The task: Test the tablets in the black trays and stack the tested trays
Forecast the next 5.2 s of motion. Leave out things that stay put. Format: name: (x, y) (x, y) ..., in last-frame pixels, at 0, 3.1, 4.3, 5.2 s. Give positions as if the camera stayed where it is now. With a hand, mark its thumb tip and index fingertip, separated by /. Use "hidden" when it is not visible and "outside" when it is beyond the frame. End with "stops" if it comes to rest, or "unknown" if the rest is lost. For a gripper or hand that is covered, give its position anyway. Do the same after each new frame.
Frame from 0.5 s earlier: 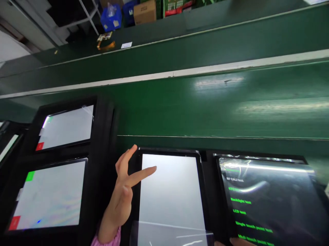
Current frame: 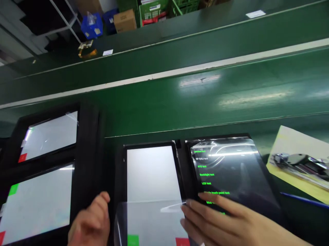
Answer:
clear protective screen film: (152, 222) hidden (156, 202) (156, 202)
left hand: (78, 223)/(99, 223) (103, 149)/(117, 142) (122, 229)/(115, 196) (132, 166)/(137, 156)

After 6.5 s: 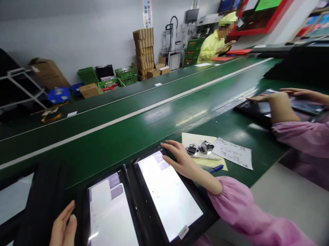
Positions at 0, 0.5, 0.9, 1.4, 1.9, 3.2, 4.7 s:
black tray with two tablets: (140, 204) (141, 202) (143, 205) (141, 208) (130, 170) (129, 135) (129, 135)
clear protective screen film: hidden hidden hidden hidden (170, 204) (164, 191) hidden
left hand: (72, 208)/(73, 202) (84, 182)/(80, 174) (92, 189)/(83, 174) (84, 205)/(74, 184) (90, 222)/(71, 208) (159, 222)/(161, 231) unknown
right hand: (160, 155)/(157, 145) (163, 147)/(159, 139) (168, 155)/(161, 138) (170, 154)/(168, 139) (168, 163)/(167, 147) (166, 156)/(162, 154) (200, 192)/(193, 191)

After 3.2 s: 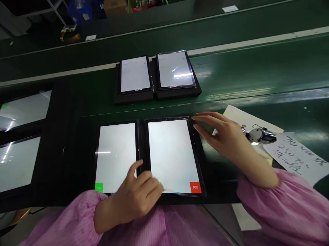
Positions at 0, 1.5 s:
right hand: (196, 124)/(190, 120) (223, 179)/(213, 174)

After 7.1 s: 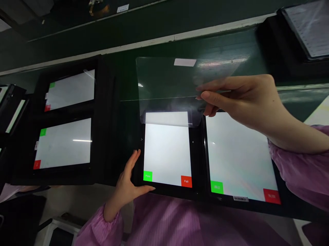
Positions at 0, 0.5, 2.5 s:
clear protective screen film: (174, 90) (166, 117) (169, 151)
left hand: (152, 185)/(134, 151) (151, 186)/(134, 150) (145, 173)/(132, 147)
right hand: (200, 94)/(197, 91) (198, 123)/(191, 117) (257, 188)/(259, 177)

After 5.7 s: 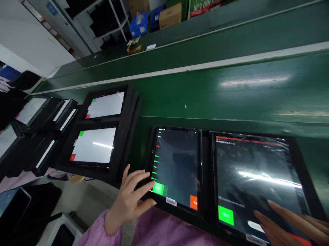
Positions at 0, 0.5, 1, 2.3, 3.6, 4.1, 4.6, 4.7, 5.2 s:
left hand: (153, 199)/(156, 181) (145, 186)/(145, 170) (145, 193)/(142, 171) (152, 122)/(158, 122) unknown

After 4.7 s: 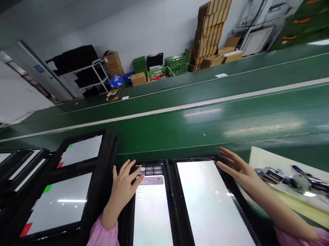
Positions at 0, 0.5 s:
right hand: (220, 162)/(220, 148) (223, 171)/(221, 152)

